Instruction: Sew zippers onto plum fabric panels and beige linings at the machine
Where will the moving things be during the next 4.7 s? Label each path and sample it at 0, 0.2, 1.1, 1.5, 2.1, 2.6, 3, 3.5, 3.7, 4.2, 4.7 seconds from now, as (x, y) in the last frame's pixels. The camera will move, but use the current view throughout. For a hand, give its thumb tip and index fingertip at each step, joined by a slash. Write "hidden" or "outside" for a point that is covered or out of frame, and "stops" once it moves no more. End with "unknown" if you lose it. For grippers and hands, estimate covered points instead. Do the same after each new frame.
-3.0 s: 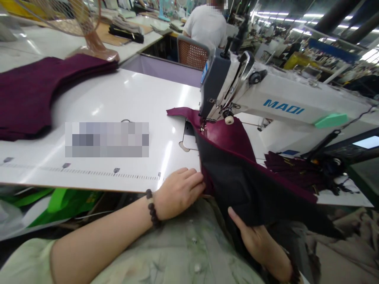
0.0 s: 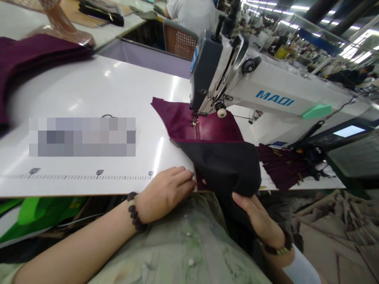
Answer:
plum fabric panel with zipper: (219, 158) (219, 158) (212, 157) (198, 177) (200, 169) (199, 168) (200, 167) (200, 166) (199, 163) (198, 158) (197, 158)
left hand: (197, 186)/(192, 189) (199, 185)/(196, 185) (196, 189)/(191, 194) (191, 171)/(192, 167) (181, 204)/(195, 168) (184, 196)/(195, 154) (189, 198)/(197, 156) (188, 198)/(196, 154) (185, 185)/(195, 148) (185, 173)/(195, 139) (186, 170)/(195, 138)
right hand: (231, 192)/(221, 179) (234, 191)/(224, 180) (221, 202)/(206, 182) (205, 222)/(194, 198) (209, 192)/(197, 180) (205, 156)/(197, 143) (204, 156)/(198, 143) (203, 154)/(197, 141) (200, 147)/(197, 136) (198, 137)/(196, 127) (199, 127)/(197, 126)

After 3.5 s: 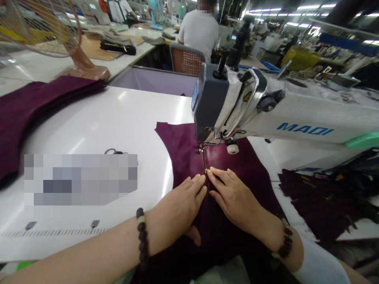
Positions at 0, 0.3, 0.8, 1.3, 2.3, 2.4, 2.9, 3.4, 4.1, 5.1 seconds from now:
plum fabric panel with zipper: (210, 207) (210, 203) (207, 196) (206, 194) (207, 201) (208, 202) (208, 202) (209, 201) (210, 196) (209, 191)
left hand: (197, 254)/(206, 189) (194, 235)/(204, 180) (192, 216)/(203, 169) (194, 212)/(203, 167) (195, 208)/(203, 169) (196, 209)/(201, 175) (198, 229)/(204, 197) (200, 231)/(206, 197) (203, 225)/(206, 193) (204, 217)/(207, 192)
right hand: (213, 190)/(206, 174) (209, 181)/(205, 166) (206, 168)/(204, 155) (208, 155)/(205, 152) (208, 150)/(205, 151) (209, 167)/(206, 155) (210, 181)/(206, 164) stops

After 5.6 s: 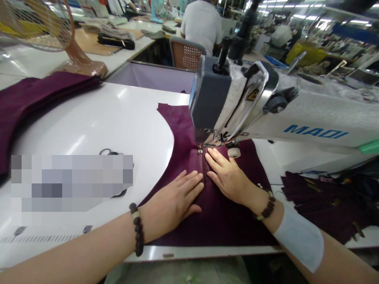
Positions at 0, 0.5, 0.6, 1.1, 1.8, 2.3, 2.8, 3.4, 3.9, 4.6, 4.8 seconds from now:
plum fabric panel with zipper: (207, 184) (207, 175) (208, 174) (207, 173) (207, 165) (207, 162) (206, 161) (207, 162) (208, 163) (210, 180) (210, 182)
left hand: (201, 208)/(205, 186) (200, 193)/(205, 174) (201, 191)/(206, 173) (200, 188)/(205, 171) (199, 176)/(205, 163) (199, 171)/(204, 159) (199, 168)/(204, 158) (199, 168)/(204, 158) (197, 168)/(202, 158) (204, 180)/(198, 160) (205, 184)/(204, 159)
right hand: (210, 172)/(204, 155) (208, 161)/(203, 151) (207, 161)/(203, 151) (206, 161)/(203, 152) (207, 156)/(204, 153) (211, 153)/(207, 157) (213, 152)/(208, 159) (213, 153)/(210, 159) (211, 152)/(208, 158) (212, 170)/(211, 156) (209, 167)/(205, 153)

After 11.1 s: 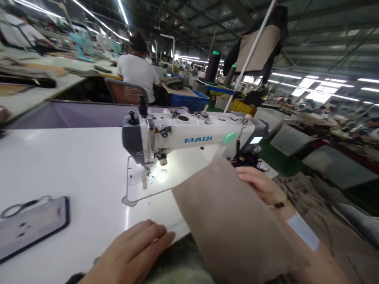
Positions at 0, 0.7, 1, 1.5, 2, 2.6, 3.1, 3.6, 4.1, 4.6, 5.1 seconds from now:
beige lining piece: (234, 225) (175, 203) (177, 199) (176, 200) (183, 207) (181, 210) (176, 202) (169, 204) (169, 205) (170, 201) (172, 199)
left hand: (158, 251)/(177, 238) (157, 251)/(162, 222) (144, 229)/(148, 228) (134, 228)/(131, 232) (143, 203)/(154, 193) (147, 196)/(152, 187) (152, 200)/(150, 192) (153, 261)/(163, 242) (148, 276)/(159, 271) (140, 245)/(150, 240) (153, 242)/(159, 218)
right hand: (236, 175)/(231, 180) (185, 240)/(180, 226) (187, 217)/(188, 224) (186, 216)/(192, 222) (173, 221)/(156, 204) (161, 209)/(153, 197) (154, 193)/(149, 181) (152, 194)/(148, 182) (150, 198)/(146, 183) outside/(144, 259) (180, 245)/(170, 239)

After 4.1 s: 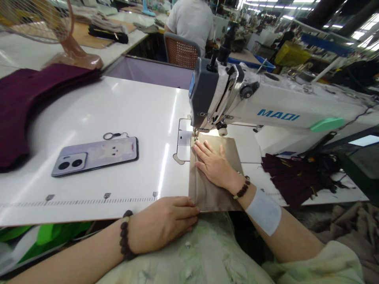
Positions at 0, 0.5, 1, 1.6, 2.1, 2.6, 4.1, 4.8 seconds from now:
beige lining piece: (216, 175) (217, 172) (217, 171) (216, 172) (216, 174) (211, 181) (227, 189) (226, 191)
plum zipper with brass pull: hidden hidden hidden hidden hidden (217, 150) (201, 193) (202, 195)
left hand: (195, 227)/(200, 226) (190, 199)/(197, 199) (194, 198)/(201, 181) (196, 199)/(204, 180) (194, 199)/(204, 180) (197, 198)/(198, 182) (199, 233)/(190, 247) (194, 165)/(199, 157)
right hand: (196, 162)/(193, 146) (198, 237)/(187, 208) (227, 218)/(213, 205) (278, 170)/(270, 169) (274, 168)/(270, 172) (230, 170)/(221, 167) (203, 174)/(196, 160) (204, 173)/(196, 160)

